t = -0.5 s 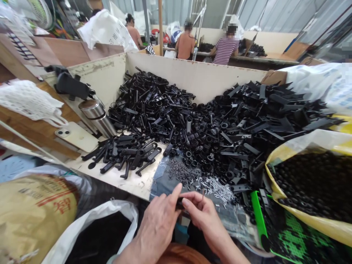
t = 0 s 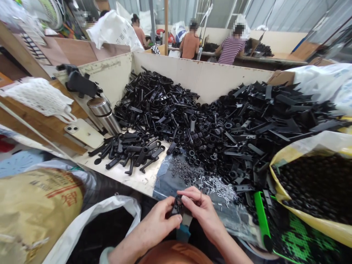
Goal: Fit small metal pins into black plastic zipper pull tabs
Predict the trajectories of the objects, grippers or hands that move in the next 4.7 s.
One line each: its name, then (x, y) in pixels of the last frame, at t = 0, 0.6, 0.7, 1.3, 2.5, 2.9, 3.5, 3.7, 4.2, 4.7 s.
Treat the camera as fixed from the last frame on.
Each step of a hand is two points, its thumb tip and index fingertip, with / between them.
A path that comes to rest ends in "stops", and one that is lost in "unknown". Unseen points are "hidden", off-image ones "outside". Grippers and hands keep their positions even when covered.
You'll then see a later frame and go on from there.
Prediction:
black plastic pull tab with ring end: (175, 208) (172, 218) (172, 216) (180, 183) (170, 194) (179, 191) (209, 209) (216, 210) (221, 210) (195, 203)
thin metal pin rod: (201, 197) (197, 198) (197, 198) (210, 186) hidden hidden hidden hidden hidden hidden
left hand: (181, 217)/(183, 209) (181, 211)/(181, 208) (181, 211)/(180, 208) (177, 184)/(181, 185) (184, 192)/(181, 199) (191, 192)/(183, 196) (218, 217)/(215, 207) (228, 229)/(226, 211) (232, 228)/(219, 197) (204, 208)/(199, 213)
right hand: (182, 197)/(176, 194) (181, 205)/(175, 197) (180, 206)/(175, 197) (203, 185)/(200, 188) (186, 195)/(183, 198) (193, 196)/(190, 198) (220, 202)/(217, 203) (227, 208)/(223, 207) (233, 210)/(230, 211) (208, 213)/(198, 209)

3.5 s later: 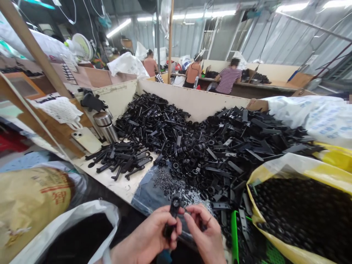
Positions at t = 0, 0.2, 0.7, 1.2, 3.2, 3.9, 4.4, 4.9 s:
black plastic pull tab with ring end: (172, 216) (179, 218) (186, 221) (162, 209) (148, 201) (156, 196) (163, 192) (145, 182)
flat black plastic strip: hidden hidden hidden hidden hidden (216, 167) (194, 189) (158, 192)
left hand: (178, 224)/(179, 216) (183, 236)/(188, 221) (191, 238)/(191, 210) (167, 214)/(165, 221) (154, 201)/(153, 206) unknown
right hand: (186, 213)/(184, 214) (190, 217)/(187, 217) (195, 221)/(193, 222) (170, 219)/(163, 215) (161, 217)/(154, 210) (215, 169)/(212, 166) (185, 182)/(181, 181) (163, 204)/(158, 192)

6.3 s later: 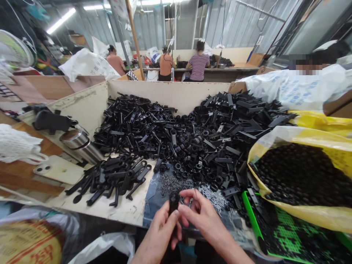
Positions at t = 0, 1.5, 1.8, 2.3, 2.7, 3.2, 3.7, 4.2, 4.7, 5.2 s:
black plastic pull tab with ring end: (173, 208) (183, 216) (178, 213) hidden hidden hidden (125, 201) stops
black plastic pull tab with ring end: (158, 166) (158, 166) (158, 166) (158, 166) (156, 168) (175, 188) (160, 207) (143, 187) (148, 206) (150, 196)
small round black plastic insert: hidden hidden hidden hidden hidden hidden hidden (184, 179) (181, 224) (178, 219)
thin metal pin rod: hidden hidden hidden hidden (155, 155) (163, 161) (173, 168) (183, 175) (186, 209) (178, 219)
left hand: (181, 207)/(186, 204) (175, 221)/(180, 211) (172, 212)/(178, 204) (132, 176)/(131, 166) (140, 184)/(133, 170) (149, 187)/(139, 170) (164, 208)/(166, 201) (144, 188)/(145, 181) (144, 208)/(150, 203) (155, 197)/(155, 200)
right hand: (178, 207)/(179, 202) (173, 215)/(168, 211) (171, 212)/(167, 204) (176, 179)/(173, 179) (157, 158)/(160, 153) (183, 175)/(180, 174) (184, 197)/(178, 191) (186, 175)/(186, 178) (185, 220)/(187, 227) (181, 222)/(175, 214)

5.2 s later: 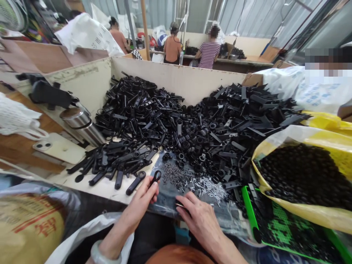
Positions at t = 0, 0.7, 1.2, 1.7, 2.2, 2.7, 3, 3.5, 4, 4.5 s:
black plastic pull tab with ring end: (153, 181) (174, 202) (179, 216) (180, 218) (178, 223) (179, 205) (171, 212) (168, 220) (161, 204) (154, 190)
small round black plastic insert: (180, 205) (189, 198) (188, 206) (186, 212) (183, 207) (180, 203) (175, 205) (173, 208) (164, 197) (157, 184)
thin metal pin rod: (180, 205) hidden hidden hidden (196, 234) (197, 199) (188, 199) (186, 202) (184, 196) (183, 191)
left hand: (160, 183)/(159, 185) (180, 202)/(180, 195) (183, 209)/(187, 205) (182, 219)/(189, 211) (190, 225)/(192, 229) (174, 212)/(180, 196) (177, 220)/(180, 208) (177, 217)/(177, 209) (171, 207)/(169, 203) (160, 187)/(160, 189)
right hand: (182, 208)/(176, 200) (194, 197)/(188, 195) (190, 202)/(186, 202) (191, 207)/(185, 209) (190, 219)/(182, 223) (182, 203)/(178, 194) (179, 202)/(172, 197) (176, 209)/(169, 201) (194, 208)/(190, 204) (185, 189)/(183, 194)

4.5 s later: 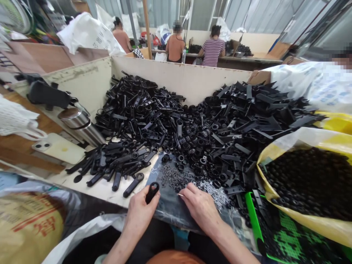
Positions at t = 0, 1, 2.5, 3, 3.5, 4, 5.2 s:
black plastic pull tab with ring end: (151, 194) (157, 197) (163, 204) (167, 207) (168, 206) (173, 214) (174, 203)
small round black plastic insert: (155, 188) (160, 190) (164, 197) (168, 199) (170, 198) (176, 201) (176, 194)
thin metal pin rod: (181, 195) (190, 192) (194, 205) (193, 206) (196, 205) hidden hidden
left hand: (157, 191)/(157, 193) (168, 192)/(167, 198) (175, 201)/(171, 207) (178, 205)/(170, 211) (179, 204)/(173, 209) (181, 225)/(183, 212) (178, 215)/(183, 197)
right hand: (184, 194)/(181, 198) (174, 193)/(172, 194) (178, 207)/(175, 205) (181, 209)/(177, 207) (182, 208)/(180, 205) (187, 207)/(186, 209) (178, 203)/(178, 209)

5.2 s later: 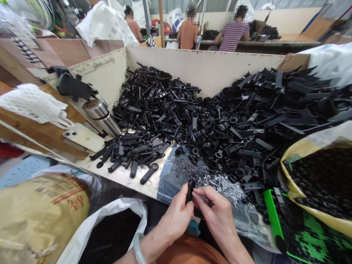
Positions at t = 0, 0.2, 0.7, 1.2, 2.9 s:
left hand: (193, 204)/(198, 187) (195, 196)/(197, 193) (195, 194)/(194, 196) (191, 191)/(192, 197) (191, 191)/(190, 190)
right hand: (195, 192)/(193, 198) (197, 196)/(189, 194) (199, 200)/(187, 193) (203, 203)/(190, 195) (197, 199)/(189, 201)

